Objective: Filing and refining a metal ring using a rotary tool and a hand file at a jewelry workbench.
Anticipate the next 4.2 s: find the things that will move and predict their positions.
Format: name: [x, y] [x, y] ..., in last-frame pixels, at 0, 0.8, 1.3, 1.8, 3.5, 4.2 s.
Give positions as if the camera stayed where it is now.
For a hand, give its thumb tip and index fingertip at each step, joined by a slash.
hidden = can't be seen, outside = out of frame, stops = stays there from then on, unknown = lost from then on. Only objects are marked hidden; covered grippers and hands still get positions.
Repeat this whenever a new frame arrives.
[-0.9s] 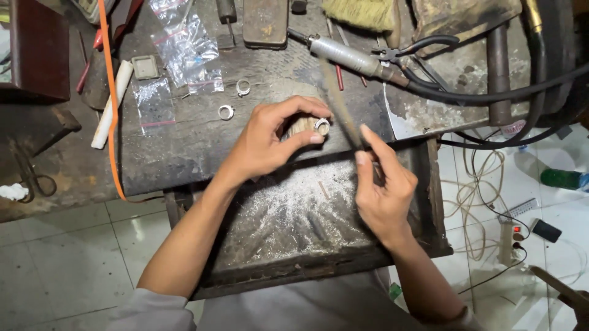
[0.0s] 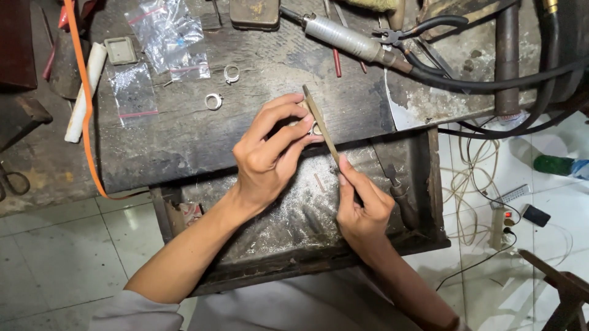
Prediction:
silver ring: [317, 129] [315, 129] [314, 129] [315, 129] [276, 195] [273, 183]
long metal hand file: [330, 144] [326, 138] [334, 153] [327, 139] [353, 122] [353, 122]
paintbrush with yellowish bristles: [368, 4] [368, 4] [368, 4] [368, 4] hidden [316, 160]
left hand: [322, 133]/[313, 125] [320, 133]/[310, 130] [320, 132]/[310, 131] [322, 133]/[310, 130] [279, 206]/[277, 197] [275, 184]/[284, 188]

